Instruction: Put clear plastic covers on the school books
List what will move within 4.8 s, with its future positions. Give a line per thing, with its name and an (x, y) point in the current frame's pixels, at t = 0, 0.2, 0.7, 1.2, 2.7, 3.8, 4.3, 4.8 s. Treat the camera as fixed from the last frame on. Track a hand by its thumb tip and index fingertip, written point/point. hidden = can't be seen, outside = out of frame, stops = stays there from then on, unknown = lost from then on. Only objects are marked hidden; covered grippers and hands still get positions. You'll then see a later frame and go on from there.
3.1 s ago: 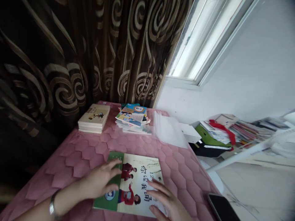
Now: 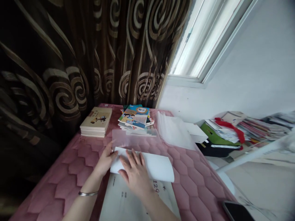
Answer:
left hand: (120, 151)/(117, 138) (121, 150)/(118, 139) (121, 148)/(120, 143) (119, 147)/(118, 144) stops
right hand: (121, 169)/(120, 157) (121, 169)/(120, 157) (123, 167)/(121, 158) (161, 147)/(164, 142) (167, 148)/(170, 157) stops

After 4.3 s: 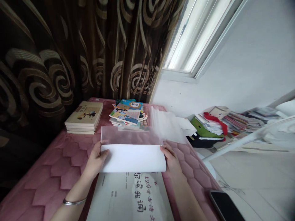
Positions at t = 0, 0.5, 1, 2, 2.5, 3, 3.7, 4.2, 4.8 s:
green and white school book: (132, 182) (132, 181) (131, 179) (132, 177) (132, 175) (132, 174) stops
left hand: (109, 151)/(107, 142) (109, 149)/(107, 142) (109, 146)/(106, 144) (109, 146)/(107, 145) (109, 146)/(107, 145) (109, 146)/(106, 145) (109, 145)/(107, 146) stops

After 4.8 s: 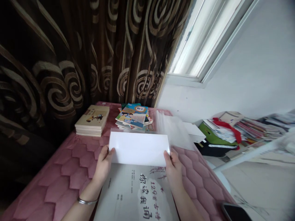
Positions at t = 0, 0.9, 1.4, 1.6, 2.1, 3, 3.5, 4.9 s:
green and white school book: (138, 175) (139, 175) (139, 174) (139, 174) (139, 174) (139, 174) (138, 175) (133, 182)
clear plastic book cover: (139, 136) (139, 136) (140, 135) (139, 135) (139, 135) (140, 135) (139, 135) (135, 144)
left hand: (114, 148)/(113, 150) (116, 148)/(114, 149) (117, 149)/(114, 147) (118, 149)/(115, 148) (117, 149)/(115, 147) (116, 149)/(114, 148) (116, 148)/(112, 147) outside
right hand: (165, 152)/(165, 159) (165, 152)/(165, 157) (164, 152)/(166, 160) (165, 152)/(165, 157) (165, 152)/(164, 158) (165, 152)/(165, 159) (163, 151)/(163, 157) (158, 153)/(157, 158)

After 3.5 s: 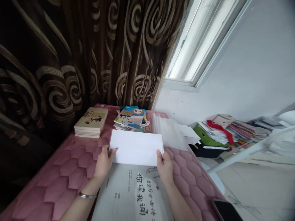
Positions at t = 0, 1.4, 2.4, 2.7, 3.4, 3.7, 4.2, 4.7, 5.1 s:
green and white school book: (135, 174) (131, 182) (131, 179) stops
clear plastic book cover: (137, 136) (132, 145) stops
left hand: (114, 149)/(111, 148) outside/(139, 219) (131, 164)/(131, 155) (131, 164)/(132, 155) (128, 160)/(127, 150) (121, 159)/(120, 149) (131, 152)/(128, 142) (129, 152)/(127, 142) (121, 147)/(117, 139)
right hand: (159, 152)/(159, 157) (154, 153)/(153, 158) (154, 154)/(156, 149) (145, 157)/(143, 151) (135, 166)/(135, 155) (135, 165)/(135, 155) (135, 164)/(134, 155) (128, 147)/(133, 141) (139, 148)/(147, 142)

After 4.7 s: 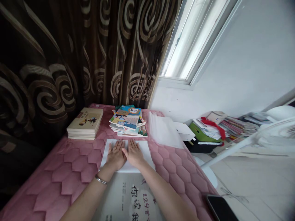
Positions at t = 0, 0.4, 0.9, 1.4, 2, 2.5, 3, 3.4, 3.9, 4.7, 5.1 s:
left hand: (125, 152)/(123, 142) (117, 148)/(112, 140) (105, 159)/(107, 151) (106, 160)/(107, 153) (106, 161)/(107, 153) (105, 160)/(106, 152) (105, 160)/(105, 152) (132, 164)/(135, 155) (148, 163)/(146, 152) (148, 163)/(147, 152) (130, 162)/(127, 152)
right hand: (123, 148)/(129, 141) (135, 148)/(143, 141) (135, 149)/(142, 142) (109, 147)/(117, 144) (106, 148)/(111, 148) (109, 141)/(112, 140) (146, 158)/(143, 156) (147, 157)/(143, 156) (148, 147)/(151, 150) (146, 141)/(151, 144) (146, 141)/(152, 144)

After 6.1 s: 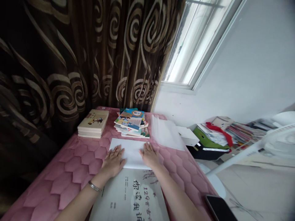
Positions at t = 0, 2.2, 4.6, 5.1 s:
green and white school book: (130, 176) (124, 176) (140, 172) (141, 170)
clear plastic book cover: (131, 144) (95, 171) (139, 166) (150, 166)
right hand: (140, 150)/(144, 145) (150, 144)/(150, 147) unknown

